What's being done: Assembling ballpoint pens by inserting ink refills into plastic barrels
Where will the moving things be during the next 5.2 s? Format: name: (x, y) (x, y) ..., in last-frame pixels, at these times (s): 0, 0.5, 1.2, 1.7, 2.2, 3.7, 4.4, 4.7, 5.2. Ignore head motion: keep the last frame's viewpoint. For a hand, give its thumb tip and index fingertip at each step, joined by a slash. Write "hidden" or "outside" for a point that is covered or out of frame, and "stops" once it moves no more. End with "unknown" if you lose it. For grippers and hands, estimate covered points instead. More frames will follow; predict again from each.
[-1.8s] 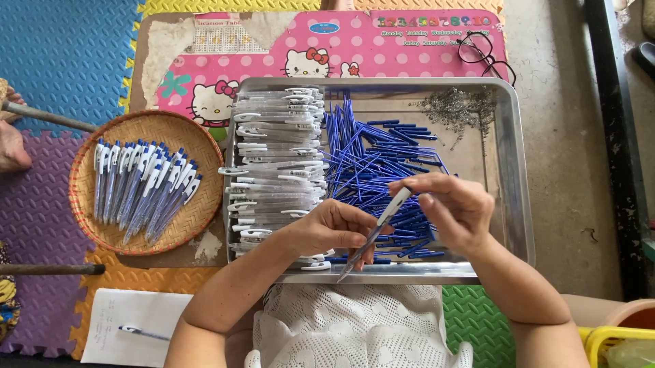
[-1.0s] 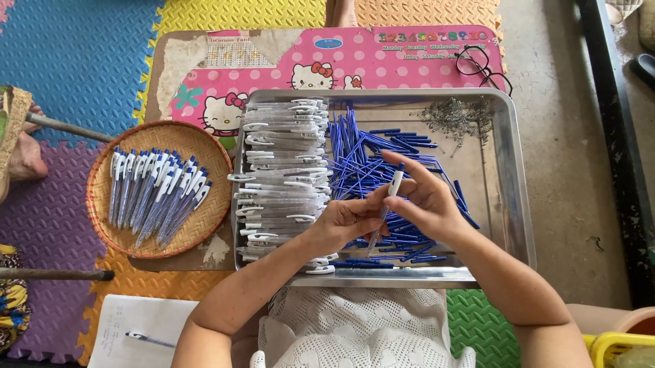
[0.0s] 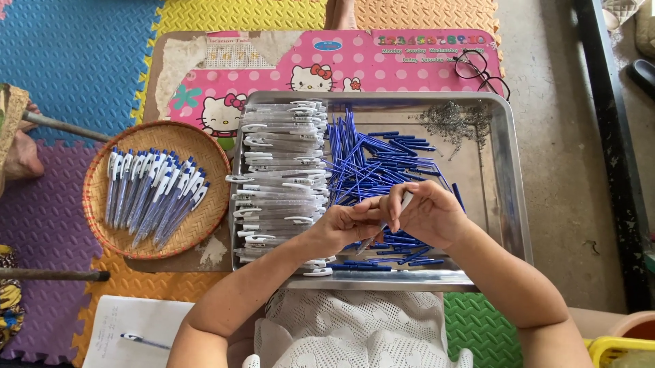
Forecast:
assembled white and blue pen: (386, 222) (387, 214) (388, 214) (388, 212) (386, 217) (116, 189) (108, 185) stops
left hand: (377, 230)/(394, 215) (379, 228)/(392, 221) (383, 224)/(397, 208) (383, 222)/(393, 212) (382, 224)/(393, 213) (145, 187)/(131, 170) (422, 177)/(427, 166) (409, 177)/(412, 169) (405, 178)/(401, 174)
right hand: (412, 180)/(392, 219) (381, 210)/(370, 193) (416, 165)/(381, 193) (379, 198)/(366, 176) (410, 165)/(367, 188) (457, 160)/(439, 139) (459, 157)/(461, 149) (434, 182)/(447, 183) (433, 188)/(428, 165)

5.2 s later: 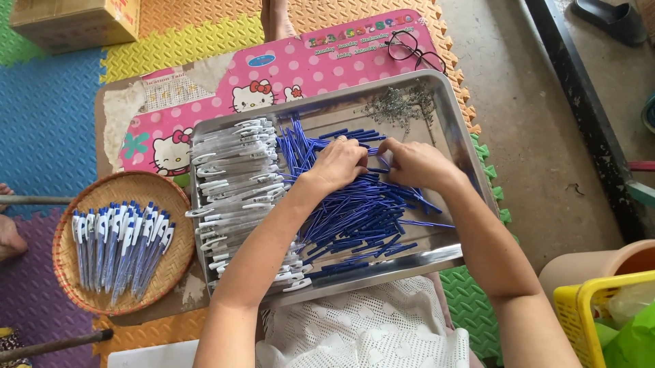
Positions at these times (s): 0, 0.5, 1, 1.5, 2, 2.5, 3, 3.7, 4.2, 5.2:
thin blue ink refill: (383, 160) (422, 131) (394, 194) (376, 198) (349, 183) (391, 146) (385, 149) (371, 165) (359, 167) hidden
clear pen barrel with white clip: hidden hidden hidden hidden (186, 224) (211, 212) (145, 220) (289, 213) (297, 216) (285, 189)
tiny metal spring: hidden (350, 160) (318, 211) (320, 212) (341, 192) (380, 155) (372, 158) (347, 176) hidden hidden
left hand: (367, 172)/(362, 169) (352, 162)/(346, 157) (320, 218)/(307, 208) (324, 222)/(312, 211) (329, 213)/(305, 180) (193, 226)/(190, 205) (183, 212)/(182, 202) (313, 200)/(316, 180) (311, 205)/(323, 183) (293, 198)/(295, 173)
right hand: (392, 176)/(383, 155) (437, 125)/(434, 113) (398, 198)/(405, 191) (376, 200)/(382, 193) (365, 171)/(357, 173) (400, 144)/(392, 140) (396, 145)/(388, 144) (376, 161)/(372, 158) (366, 163)/(360, 161) (415, 163)/(411, 150)

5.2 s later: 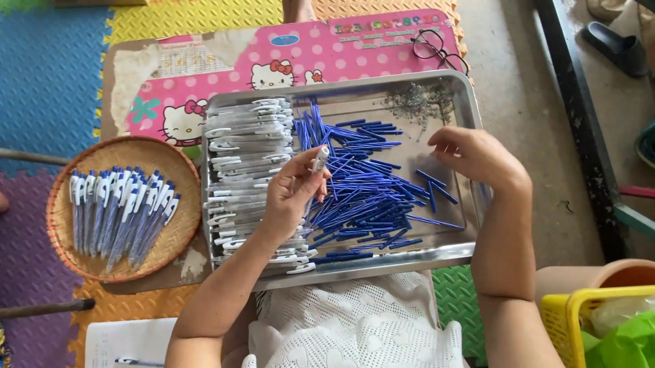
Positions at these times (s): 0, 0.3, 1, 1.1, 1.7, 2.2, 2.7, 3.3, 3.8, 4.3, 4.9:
clear pen barrel with white clip: (318, 164) (322, 164) (324, 163) (325, 163) (325, 165) (322, 185) (338, 202) (345, 206) (342, 209) (361, 207) (363, 205)
dark blue pen plunger: (431, 178) (431, 178) (431, 178) (431, 178) (431, 178) (420, 163) hidden (325, 143) (314, 150) (295, 144) (326, 129)
left hand: (319, 176)/(323, 151) (320, 176)/(324, 151) (322, 177)/(326, 151) (322, 177)/(327, 150) (322, 176)/(329, 153) (320, 175)/(331, 150) (349, 211)/(350, 191) (355, 214)/(357, 194) (340, 198)/(355, 185) (348, 218)/(367, 210) (359, 232)/(369, 210)
right hand: (437, 157)/(434, 144) (427, 175)/(422, 165) (414, 138)/(416, 130) (415, 138)/(420, 132) (438, 160)/(435, 155) (436, 173)/(431, 161) (425, 178)/(422, 167) (403, 179)/(405, 166) (384, 180)/(384, 171) (412, 169)/(412, 159) (409, 162)/(391, 157)

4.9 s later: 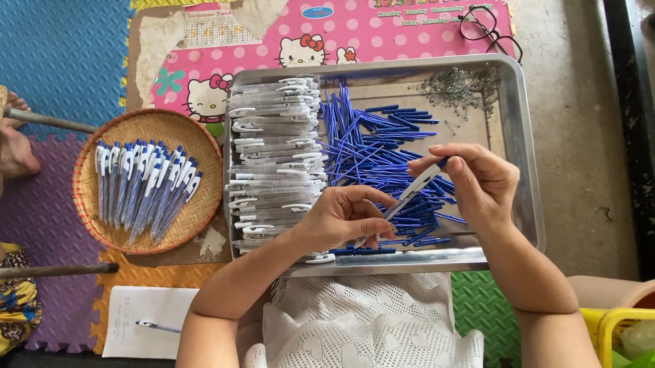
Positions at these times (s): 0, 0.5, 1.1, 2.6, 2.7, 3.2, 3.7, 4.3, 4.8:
clear pen barrel with white clip: (397, 205) (400, 211) (400, 214) (396, 187) (396, 186) (399, 193) (396, 189) (381, 166) (96, 187)
dark blue pen plunger: (442, 163) (442, 169) (443, 174) (421, 149) (421, 149) (438, 166) (431, 154) (421, 123) (91, 144)
left hand: (385, 231)/(398, 208) (387, 235)/(400, 211) (387, 240)/(400, 214) (390, 214)/(394, 187) (391, 213)/(395, 188) (391, 209)/(397, 196) (390, 207)/(399, 192) (371, 193)/(378, 167) (110, 195)/(103, 187)
right hand: (451, 160)/(430, 152) (449, 163)/(433, 162) (444, 169)/(432, 169) (395, 194)/(401, 131) (394, 191)/(391, 143) (451, 149)/(402, 195) (446, 149)/(394, 176) (427, 163)/(415, 142) (434, 142)/(435, 123)

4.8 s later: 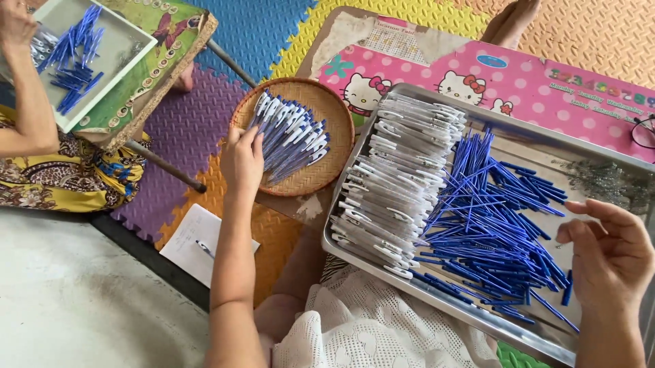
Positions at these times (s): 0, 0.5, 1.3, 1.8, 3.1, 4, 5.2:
tiny metal spring: hidden hidden hidden hidden (584, 270) (495, 194) (485, 173)
left hand: (259, 135)/(257, 127) (255, 131)/(254, 119) (441, 163)/(459, 146) (462, 199)/(471, 198) (472, 205)/(484, 198) (480, 184)/(490, 176) (486, 178)/(487, 168)
right hand: (574, 223)/(586, 207) (575, 268)/(602, 242) (615, 289)/outside (598, 233)/(599, 222) (586, 277)/(587, 272) (506, 205)/(499, 196) (485, 179)/(485, 175)

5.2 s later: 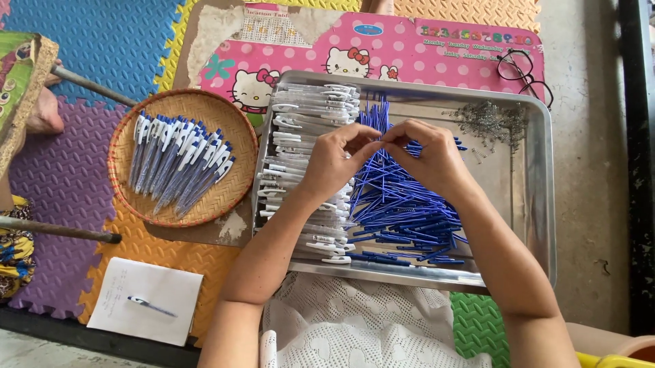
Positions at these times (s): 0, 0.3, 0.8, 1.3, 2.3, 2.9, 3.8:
thin blue ink refill: hidden (377, 161) (427, 140) (489, 179) (480, 174) (413, 163) (458, 142)
tiny metal spring: (382, 141) (372, 131) (387, 143) (407, 168) (409, 167) (393, 169) (435, 147)
left hand: (383, 146)/(383, 136) (367, 131)/(368, 127) (379, 150)/(383, 138) (391, 172)/(398, 159) (396, 174)/(401, 163) (411, 180)/(411, 154) (345, 123)/(346, 122)
right hand: (385, 147)/(383, 143) (380, 166)/(381, 154) (430, 146)/(436, 124) (511, 186)/(504, 181) (504, 179)/(497, 173) (433, 160)/(418, 156) (473, 142)/(460, 136)

